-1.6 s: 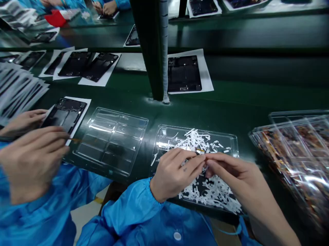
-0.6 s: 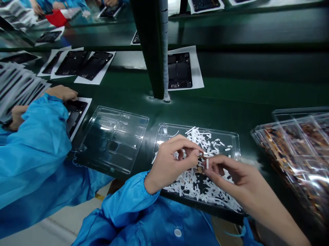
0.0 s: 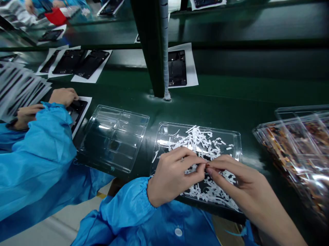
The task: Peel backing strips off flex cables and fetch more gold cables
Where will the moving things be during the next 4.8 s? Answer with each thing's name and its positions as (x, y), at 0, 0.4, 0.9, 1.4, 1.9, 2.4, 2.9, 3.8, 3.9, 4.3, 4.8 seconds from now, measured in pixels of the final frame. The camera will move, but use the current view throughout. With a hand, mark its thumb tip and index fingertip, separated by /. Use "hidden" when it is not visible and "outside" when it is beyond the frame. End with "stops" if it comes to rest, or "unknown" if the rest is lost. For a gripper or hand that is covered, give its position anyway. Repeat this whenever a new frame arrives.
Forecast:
gold flex cable: (206, 164) (202, 164) (202, 165) (210, 166) (219, 166) (210, 161) (206, 157) (205, 153) (206, 153) (207, 157) (206, 151)
left hand: (203, 165)/(207, 163) (198, 165)/(198, 160) (197, 164)/(199, 164) (181, 153)/(188, 150) (214, 169)/(215, 167) (211, 165)/(212, 166) (206, 157)/(208, 157) (205, 156)/(208, 155) (206, 157)/(208, 155) (205, 160)/(208, 154) (206, 156)/(210, 162)
right hand: (208, 171)/(200, 167) (211, 170)/(201, 167) (206, 170)/(196, 167) (280, 186)/(273, 158) (232, 180)/(227, 146) (220, 166)/(218, 164) (212, 167)/(213, 169) (210, 168)/(217, 168) (210, 163)/(214, 162) (219, 173)/(216, 176) (208, 166)/(206, 156)

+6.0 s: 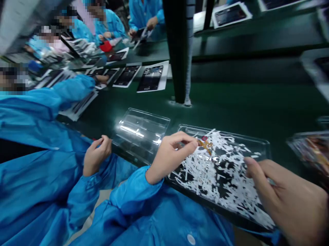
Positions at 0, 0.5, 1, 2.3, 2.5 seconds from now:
clear plastic tray: (314, 152) (314, 152) outside hidden hidden
right hand: (246, 164)/(258, 183) (271, 180)/(272, 182) outside unknown

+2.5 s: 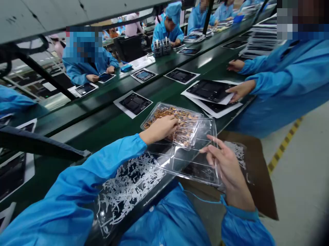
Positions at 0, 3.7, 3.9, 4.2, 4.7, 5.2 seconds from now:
clear plastic tray: (189, 148) (182, 148) stops
left hand: (178, 127)/(177, 127) (160, 138)/(163, 129) (160, 138)/(162, 131) (161, 137)/(164, 133) (159, 135)/(163, 135) (161, 128)/(164, 131)

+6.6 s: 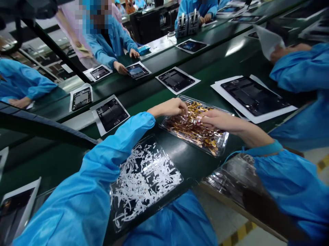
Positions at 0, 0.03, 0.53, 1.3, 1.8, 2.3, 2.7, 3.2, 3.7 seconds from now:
bunch of gold flex cables: (193, 118) (193, 115) (199, 107) (187, 94) (153, 104) (109, 149) (117, 145) (111, 152) (111, 152)
gold flex cable: hidden hidden hidden hidden hidden hidden (136, 125) (132, 130) (131, 130)
right hand: (193, 120)/(203, 125) (193, 119)/(202, 125) (201, 107)/(214, 113) (192, 89)/(200, 95) (162, 95)/(177, 96) (125, 138)/(133, 136) (137, 125)/(139, 122) (135, 138)/(139, 135) (129, 135)/(136, 133)

